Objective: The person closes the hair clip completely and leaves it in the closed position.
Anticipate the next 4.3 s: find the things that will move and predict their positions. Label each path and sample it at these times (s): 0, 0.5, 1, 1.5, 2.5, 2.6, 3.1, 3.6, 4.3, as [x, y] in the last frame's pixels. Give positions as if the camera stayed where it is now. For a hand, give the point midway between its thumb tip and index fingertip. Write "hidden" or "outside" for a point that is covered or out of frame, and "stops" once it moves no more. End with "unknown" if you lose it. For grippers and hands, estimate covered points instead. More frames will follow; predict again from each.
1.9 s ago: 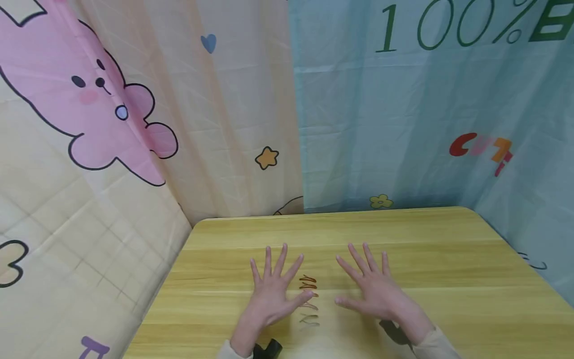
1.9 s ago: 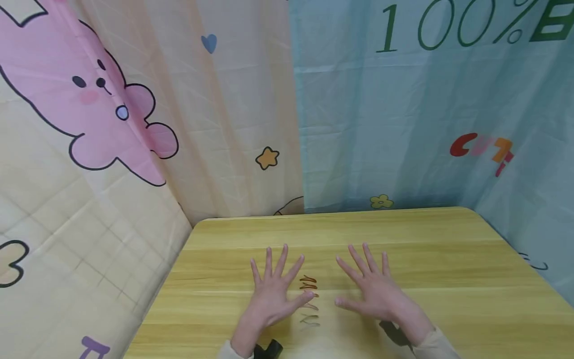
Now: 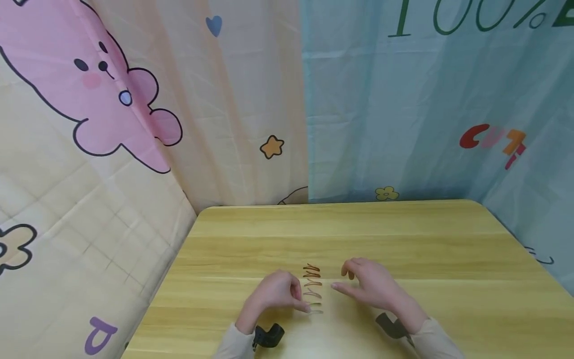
white snap hair clip: [315, 312] [315, 312] [315, 312] [314, 312] [315, 313] [315, 312] [319, 301] [323, 295] [323, 295]
left hand: [302, 308] [302, 314] [302, 316] [302, 318] [303, 316] [304, 316] [310, 308] [313, 300] [317, 301]
right hand: [336, 283] [334, 288] [335, 288] [335, 289] [335, 290] [334, 290] [331, 297] [328, 303] [324, 302]

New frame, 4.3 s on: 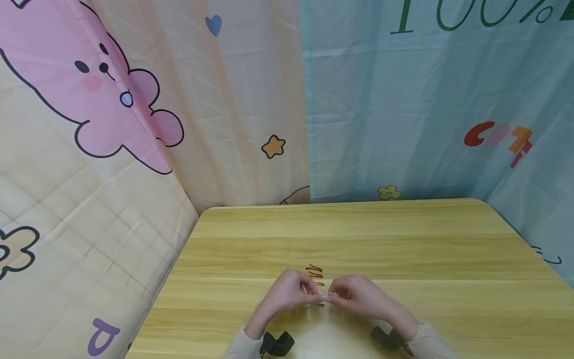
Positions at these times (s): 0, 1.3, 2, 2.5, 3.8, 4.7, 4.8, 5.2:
white snap hair clip: [326, 296] [326, 287] stops
left hand: [319, 302] [319, 290] [322, 286] [321, 288] stops
right hand: [326, 303] [329, 293] stops

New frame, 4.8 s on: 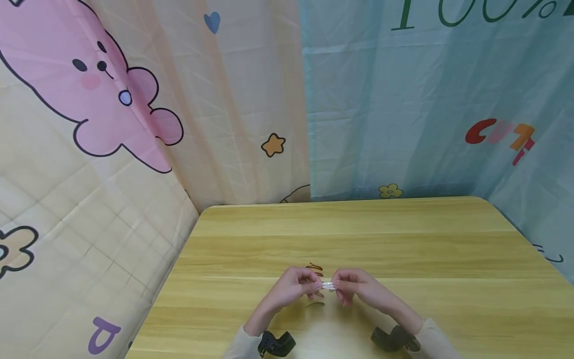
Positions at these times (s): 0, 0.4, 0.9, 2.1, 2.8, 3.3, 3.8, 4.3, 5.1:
white snap hair clip: [327, 286] [327, 286] [329, 287] [333, 293] [340, 299] stops
left hand: [321, 290] [320, 291] [321, 291] [318, 296] [317, 296] [317, 297] [317, 297] [317, 297] [309, 293]
right hand: [333, 289] [332, 290] [334, 289] [340, 294] [347, 300] stops

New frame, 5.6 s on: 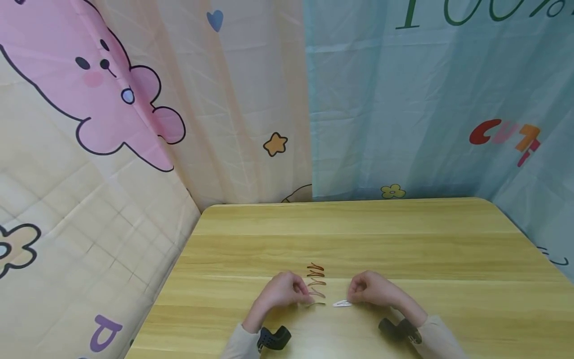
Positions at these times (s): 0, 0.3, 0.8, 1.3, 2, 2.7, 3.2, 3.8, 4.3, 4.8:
yellow snap hair clip: [317, 303] [317, 303] [317, 303] [319, 303] [319, 303] [325, 296] [326, 294] [328, 290] [329, 285] [328, 285]
left hand: [308, 302] [307, 306] [308, 308] [308, 310] [309, 310] [316, 303] [318, 303] [319, 296] [321, 287] [322, 289]
right hand: [348, 301] [348, 299] [347, 298] [347, 298] [345, 296] [333, 300] [331, 304] [333, 295] [334, 288] [334, 289]

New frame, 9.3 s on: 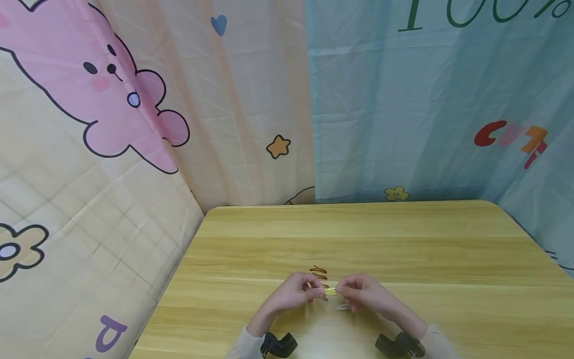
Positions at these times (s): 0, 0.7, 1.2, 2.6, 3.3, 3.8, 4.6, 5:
yellow snap hair clip: [330, 291] [333, 291] [338, 290] [342, 298] stops
left hand: [323, 297] [324, 297] [318, 293] [314, 292] [313, 292] [311, 293] [311, 298] [311, 299]
right hand: [336, 296] [340, 294] [343, 292] [349, 297] [350, 296] [350, 296] [349, 292] [348, 290]

